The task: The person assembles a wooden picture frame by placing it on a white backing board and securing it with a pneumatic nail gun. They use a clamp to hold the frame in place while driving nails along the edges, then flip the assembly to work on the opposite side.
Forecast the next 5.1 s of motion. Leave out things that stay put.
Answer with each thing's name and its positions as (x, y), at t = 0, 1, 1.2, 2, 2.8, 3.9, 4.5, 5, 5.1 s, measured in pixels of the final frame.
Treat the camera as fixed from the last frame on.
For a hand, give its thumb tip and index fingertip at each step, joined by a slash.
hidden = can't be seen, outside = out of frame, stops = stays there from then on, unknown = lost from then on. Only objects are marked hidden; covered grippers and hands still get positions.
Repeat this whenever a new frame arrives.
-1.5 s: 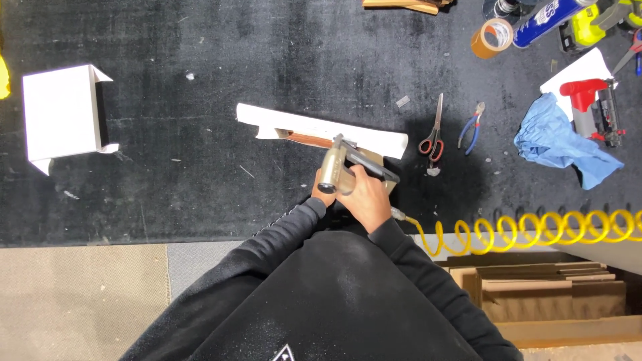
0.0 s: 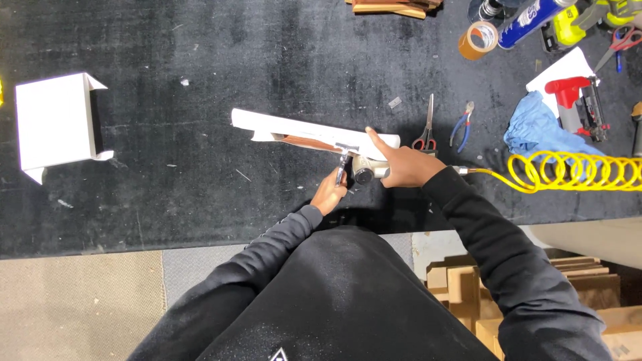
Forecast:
wooden frame wrapped in white canvas: (315, 133) (317, 125) (317, 123) (317, 120) (313, 132) (317, 132) (319, 131) (318, 126) (318, 126)
silver canvas stretching pliers: (343, 163) (346, 158) (345, 159) (347, 144) (293, 171) (298, 153) (294, 153) (297, 148) (296, 148)
beige pneumatic staple gun: (373, 168) (387, 180) (379, 169) (362, 166) (337, 150) (357, 139) (358, 136) (353, 131) (352, 131)
left hand: (344, 190)/(344, 183) (340, 177)/(343, 177) (341, 178)/(344, 177) (355, 181)/(343, 170) (298, 204)/(294, 189) (303, 185)/(301, 160) (302, 180)/(300, 157) (299, 175)/(299, 169) (299, 172)/(301, 166)
right hand: (385, 183)/(369, 133) (381, 205)/(386, 180) (370, 193)/(379, 171) (360, 182)/(372, 135) (340, 170)/(331, 129) (361, 158)/(337, 117) (363, 150)/(339, 115) (362, 142)/(333, 114) (357, 144)/(334, 116)

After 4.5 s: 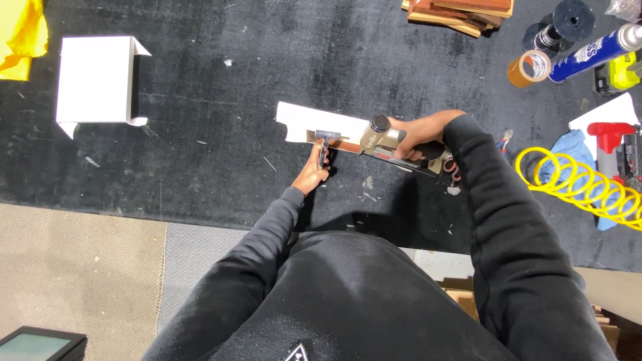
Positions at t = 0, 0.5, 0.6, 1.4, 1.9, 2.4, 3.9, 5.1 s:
beige pneumatic staple gun: (393, 144) (389, 137) (388, 137) (367, 156) (342, 162) (333, 160) (350, 161) (333, 156)
left hand: (326, 178)/(328, 154) (323, 172)/(324, 166) (323, 168)/(326, 163) (324, 172)/(324, 172) (322, 170)/(324, 169) (332, 165)/(331, 165) (310, 175)/(310, 167) (316, 170)/(318, 170)
right hand: (397, 159)/(377, 120) (398, 151)/(372, 118) (393, 152)/(372, 120) (377, 177)/(370, 125) (334, 185)/(343, 166) (325, 181)/(337, 170) (361, 180)/(377, 124) (340, 192)/(347, 140)

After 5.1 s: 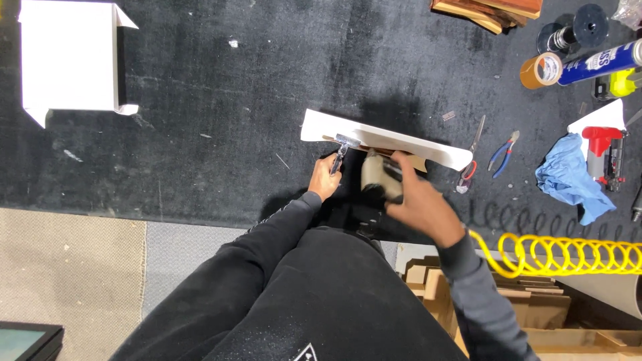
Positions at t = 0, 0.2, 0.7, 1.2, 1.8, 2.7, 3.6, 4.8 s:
wooden frame wrapped in white canvas: (384, 142) (384, 141) (384, 143) (384, 144) (376, 160) (403, 160) (409, 136) (377, 180)
silver canvas stretching pliers: (340, 154) (342, 145) hidden hidden (326, 178) (326, 164) (282, 167) (278, 164)
beige pneumatic staple gun: (384, 178) (360, 179) (347, 173) (349, 173) (441, 223) (456, 204) stops
left hand: (335, 171)/(336, 171) (343, 165)/(342, 169) (345, 171)/(343, 161) (345, 173)/(339, 155) (317, 197)/(318, 190) (317, 189)/(319, 172) (269, 187)/(267, 172) (355, 138)/(362, 117)
right hand: (385, 211)/(391, 155) (361, 212)/(356, 175) (342, 202)/(350, 168) (343, 202)/(353, 168) (423, 243)/(429, 220) (342, 131)/(346, 115) (356, 102)/(358, 87) (441, 176)/(437, 167)

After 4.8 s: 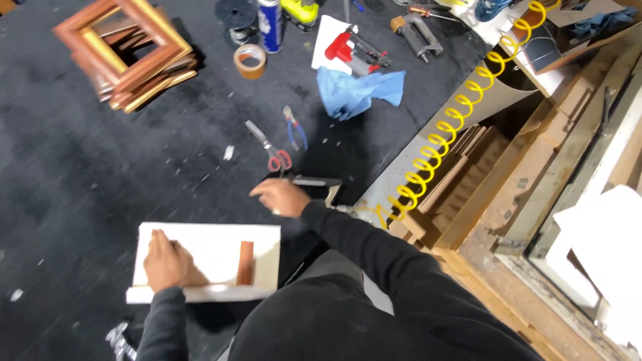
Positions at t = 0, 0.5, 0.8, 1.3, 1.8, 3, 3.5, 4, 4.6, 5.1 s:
wooden frame wrapped in white canvas: (208, 262) (201, 232) hidden hidden hidden hidden hidden (195, 235) stops
left hand: (175, 245)/(160, 229) (152, 225)/(144, 220) unknown
right hand: (262, 196)/(252, 195) (405, 69)/(406, 59) (403, 52)/(416, 39) (402, 50)/(414, 42) (401, 49)/(414, 37) (402, 49)/(411, 37) (404, 46)/(412, 37) outside (245, 32)/(239, 35) unknown

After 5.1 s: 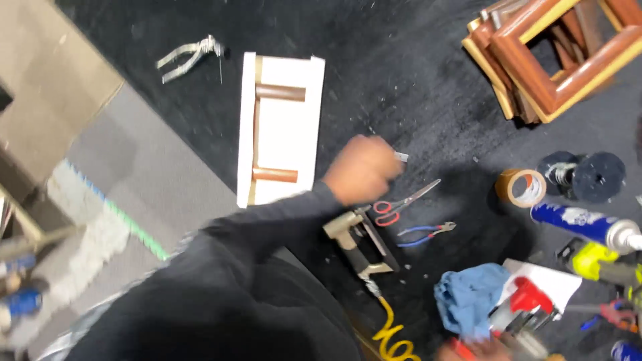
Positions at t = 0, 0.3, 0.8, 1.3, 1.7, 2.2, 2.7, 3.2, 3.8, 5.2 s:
wooden frame wrapped in white canvas: (280, 131) (268, 130) (266, 122) (264, 121) (266, 120) (264, 120) (270, 114) (279, 119) (273, 124) (234, 133)
claw hammer with orange and black handle: hidden (365, 205) (318, 110) (312, 110) (324, 99) (335, 126) (326, 224) (298, 211) (406, 240) (404, 274)
left hand: (387, 175)/(402, 164) (302, 117)/(312, 89) (286, 101)/(300, 88) (284, 97)/(298, 84) (284, 97)/(298, 84) (294, 103)/(308, 85) (306, 130)/(318, 120) (287, 177)/(305, 176) (254, 119)/(260, 113) (194, 79)/(196, 67)

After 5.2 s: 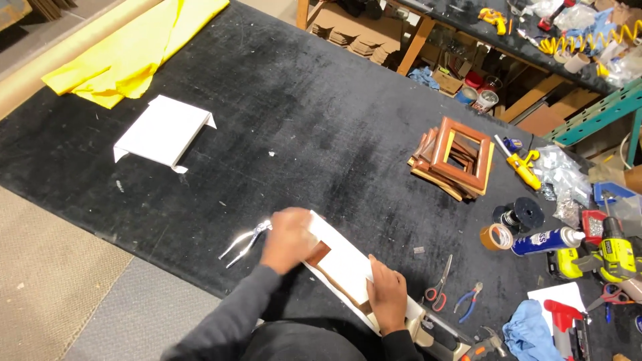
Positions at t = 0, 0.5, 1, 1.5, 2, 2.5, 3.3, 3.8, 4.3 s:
wooden frame wrapped in white canvas: (346, 273) (353, 254) (364, 260) (364, 257) (366, 256) (365, 256) (363, 256) (362, 263) (359, 266)
silver canvas stretching pliers: (247, 241) (254, 229) (292, 270) (329, 296) (343, 277) (348, 264) (345, 267) (345, 269) (338, 273)
left hand: (311, 247)/(307, 239) (244, 249)/(241, 231) (299, 290)/(297, 283) (308, 338)/(307, 328) (322, 311)/(335, 309) (339, 297)/(345, 287) (340, 281)/(341, 279) (338, 282)/(340, 282) (329, 288)/(331, 288)
right hand: (371, 279)/(371, 256) (373, 261)/(374, 240) (382, 266)/(388, 247) (382, 268)/(388, 248) (383, 268)/(389, 249) (383, 267)/(389, 249) (380, 268)/(387, 253) (428, 329)/(446, 317) (418, 359)/(424, 333)

